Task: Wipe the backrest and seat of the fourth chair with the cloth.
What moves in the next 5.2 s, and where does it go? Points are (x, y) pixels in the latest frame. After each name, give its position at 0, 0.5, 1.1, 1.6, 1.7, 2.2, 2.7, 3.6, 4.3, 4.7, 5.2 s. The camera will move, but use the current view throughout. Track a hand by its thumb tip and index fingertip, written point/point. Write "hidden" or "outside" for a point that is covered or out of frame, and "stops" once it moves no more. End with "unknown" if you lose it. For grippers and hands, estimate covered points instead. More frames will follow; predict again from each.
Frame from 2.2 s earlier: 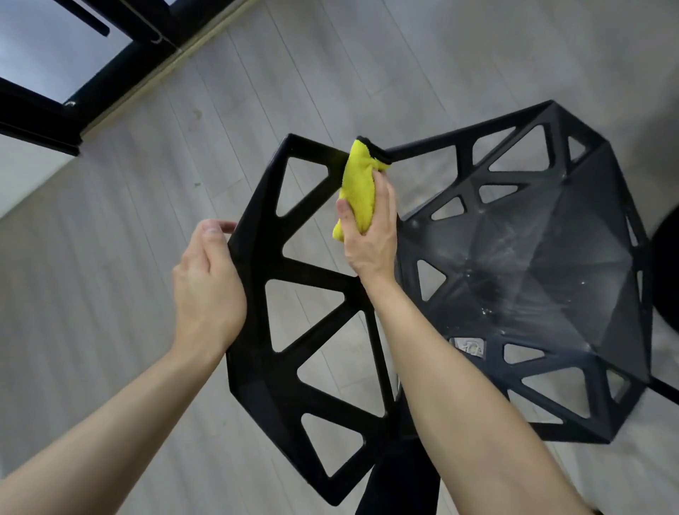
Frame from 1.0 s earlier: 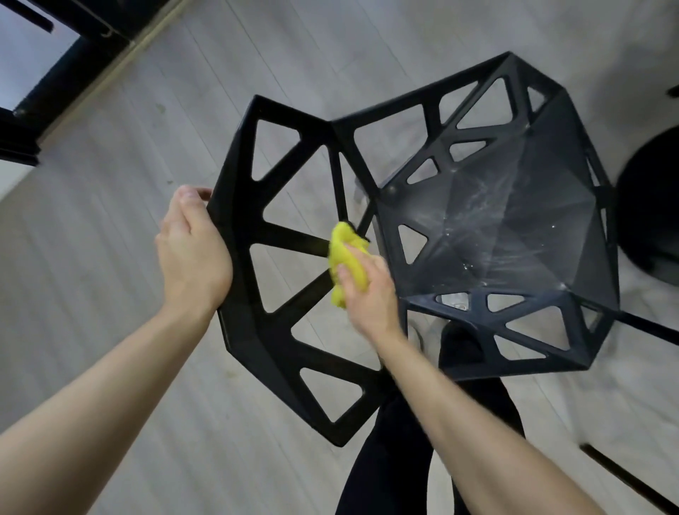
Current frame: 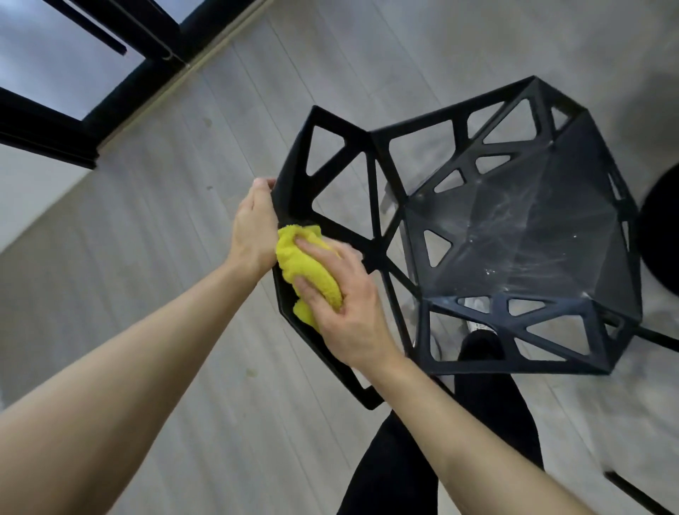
yellow cloth: (306, 271) (284, 266) (308, 335) (305, 358) (282, 275) (316, 317) (321, 308) (411, 367) (380, 422) (373, 357) (402, 336)
left hand: (273, 195)/(280, 189) (232, 189)/(269, 216) (178, 203)/(248, 211) (223, 210)/(274, 208) (226, 210)/(279, 206) (251, 226)/(262, 210) (245, 258)/(260, 223) (256, 249)/(248, 217) (293, 324)/(279, 302) (291, 325)/(286, 304) (291, 324)/(294, 308)
right hand: (296, 280)/(297, 246) (277, 285)/(268, 246) (304, 352)/(286, 315) (297, 373)/(285, 342) (273, 280)/(265, 248) (302, 321)/(294, 290) (316, 322)/(307, 289) (402, 365)/(395, 343) (412, 446)/(370, 426) (375, 369)/(360, 337) (403, 342)/(391, 312)

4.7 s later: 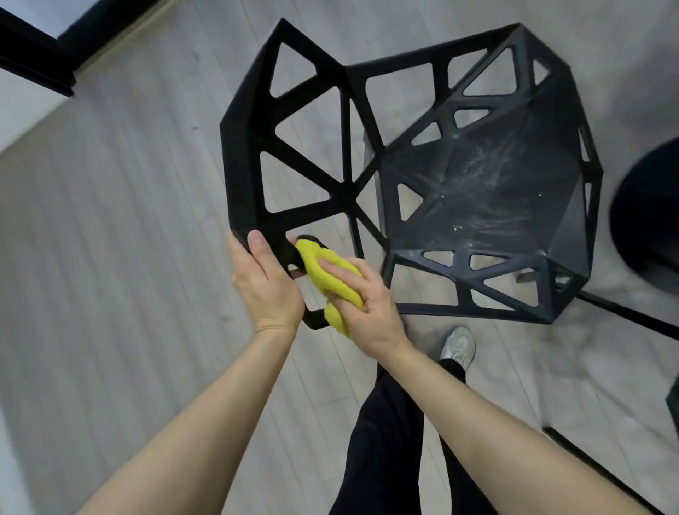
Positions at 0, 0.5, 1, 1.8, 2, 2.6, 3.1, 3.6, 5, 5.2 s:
yellow cloth: (330, 278) (364, 268) (389, 292) (455, 295) (441, 305) (324, 327) (334, 160) (321, 150) (283, 135) (286, 150)
black geometric chair: (419, 196) (415, 192) (416, 195) (411, 205) (403, 209) (301, 267) (319, 258) (315, 240) (306, 239) (306, 241)
left hand: (250, 235)/(248, 218) (249, 234)/(254, 220) (251, 236)/(257, 227) (286, 229)/(273, 223) (288, 252)/(299, 264) (137, 283)/(134, 279) (263, 194)/(263, 192) (249, 175)/(262, 174) (266, 200)/(255, 197) (266, 197)/(253, 195)
right hand: (331, 290)/(319, 258) (364, 273)/(355, 245) (386, 293)/(389, 274) (468, 322)/(456, 287) (441, 331)/(443, 298) (323, 313)/(333, 297) (329, 162)/(336, 123) (314, 162)/(315, 130) (277, 125)/(296, 116) (283, 158)/(284, 125)

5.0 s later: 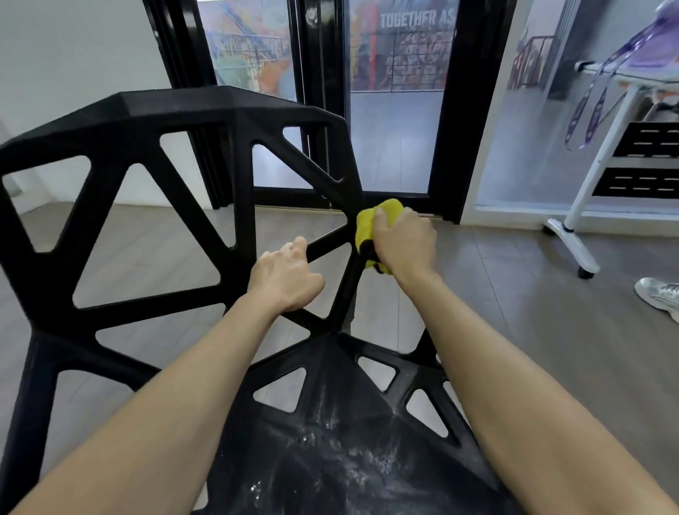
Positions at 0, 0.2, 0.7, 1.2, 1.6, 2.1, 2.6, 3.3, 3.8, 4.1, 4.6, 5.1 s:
yellow cloth: (376, 231) (368, 245) (388, 260) (431, 302) (515, 370) (511, 364) (430, 279) (363, 232) (360, 273) (351, 257) (332, 332) (256, 289)
black geometric chair: (308, 366) (305, 368) (307, 371) (315, 370) (325, 371) (325, 371) (317, 369) (310, 365) (308, 368) (309, 366) (303, 372) (296, 380)
left hand: (309, 276)/(301, 264) (311, 273)/(302, 260) (343, 278)/(301, 254) (373, 290)/(298, 246) (359, 297)/(301, 239) (359, 297)/(300, 240) (317, 300)/(307, 228) (284, 306)/(292, 236) (286, 308)/(292, 237) (287, 314)/(294, 239) (273, 309)/(291, 236) (206, 329)/(188, 300)
right hand: (380, 214)/(398, 227) (361, 247)/(383, 225) (383, 245)/(405, 250) (420, 290)/(450, 289) (496, 364)/(522, 359) (500, 360)/(524, 355) (427, 286)/(448, 260) (366, 232)/(372, 214) (350, 300)/(344, 294) (363, 274)/(357, 268) (328, 333)/(324, 324) (263, 310)/(254, 283)

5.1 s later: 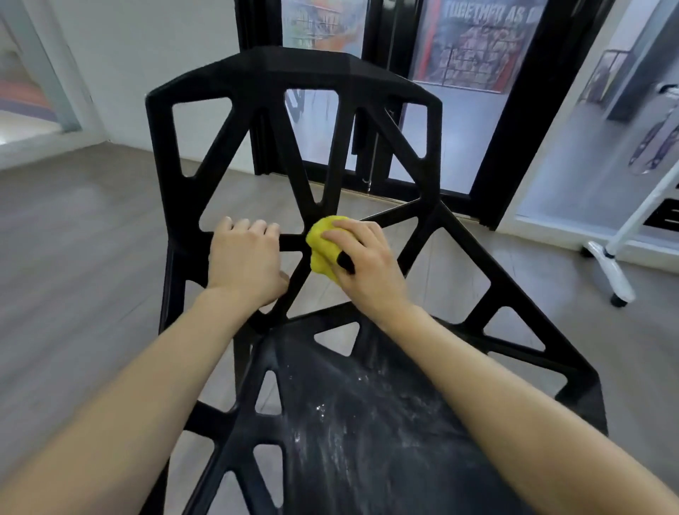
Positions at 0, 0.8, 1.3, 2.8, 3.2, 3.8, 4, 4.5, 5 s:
yellow cloth: (330, 246) (329, 256) (287, 320) (359, 328) (369, 312) (438, 338) (399, 312) (438, 342) (498, 380)
left hand: (279, 274)/(267, 246) (268, 268)/(272, 238) (260, 248)/(272, 242) (264, 254)/(273, 232) (330, 327)/(321, 322) (329, 323)/(322, 321) (336, 324)/(324, 322) (378, 325)/(336, 325) (381, 327)/(333, 327)
right hand: (332, 266)/(330, 241) (327, 279)/(323, 253) (287, 326)/(284, 305) (357, 329)/(357, 311) (359, 314)/(377, 310) (439, 352)/(449, 344) (389, 326)/(397, 326) (430, 342)/(439, 341) (496, 382)/(497, 384)

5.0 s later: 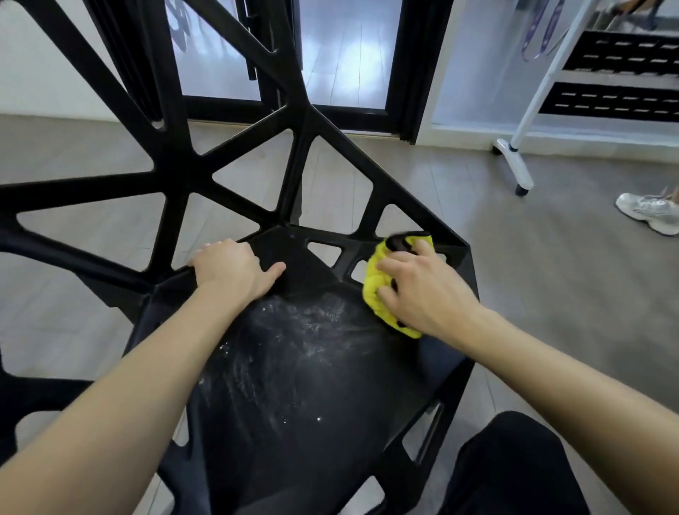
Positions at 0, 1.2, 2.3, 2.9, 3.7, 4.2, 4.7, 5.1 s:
yellow cloth: (390, 282) (448, 310) (295, 198) (284, 250) (296, 248) (299, 267) (329, 258) (315, 287)
black geometric chair: (255, 276) (268, 272) (265, 276) (255, 278) (239, 244) stops
left hand: (283, 260)/(235, 272) (345, 259)/(331, 269) (269, 173)/(264, 162) (199, 332)/(171, 354) (188, 333)/(168, 342) (183, 311)/(161, 328) (127, 328)/(116, 308) (116, 318)/(117, 314)
right hand: (385, 284)/(393, 286) (454, 328)/(429, 303) (346, 173)/(315, 164) (273, 269)/(253, 253) (276, 256)/(265, 233) (275, 276)/(269, 249) (291, 272)/(294, 243) (288, 299)/(282, 269)

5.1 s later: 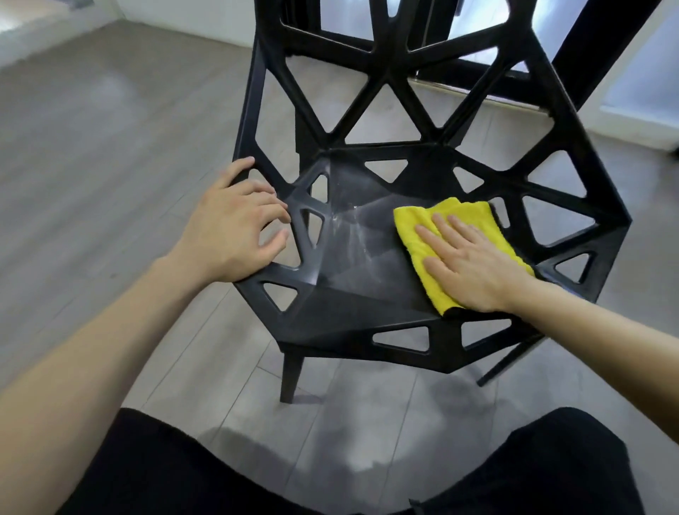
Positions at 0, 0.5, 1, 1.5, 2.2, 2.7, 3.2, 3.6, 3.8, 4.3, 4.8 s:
yellow cloth: (454, 251) (408, 187) (359, 177) (408, 191) (432, 197) (358, 174) (356, 173) (350, 183) (336, 207) (342, 240) (343, 249)
left hand: (283, 225)/(279, 222) (272, 224)/(281, 208) (274, 236)/(275, 200) (278, 238)/(275, 208) (280, 239)/(277, 208) (280, 243)/(276, 206) (281, 242)/(277, 208) (281, 226)/(260, 153) (282, 226)/(235, 148) (274, 222)/(240, 148) (258, 211)/(234, 144)
right hand: (427, 254)/(422, 224) (380, 191)/(387, 165) (328, 180)/(340, 155) (366, 194)/(383, 170) (401, 203)/(401, 178) (328, 180)/(335, 152) (327, 177)/(334, 151) (324, 181)/(323, 154) (311, 216)/(299, 188) (327, 238)/(303, 216) (313, 254)/(304, 213)

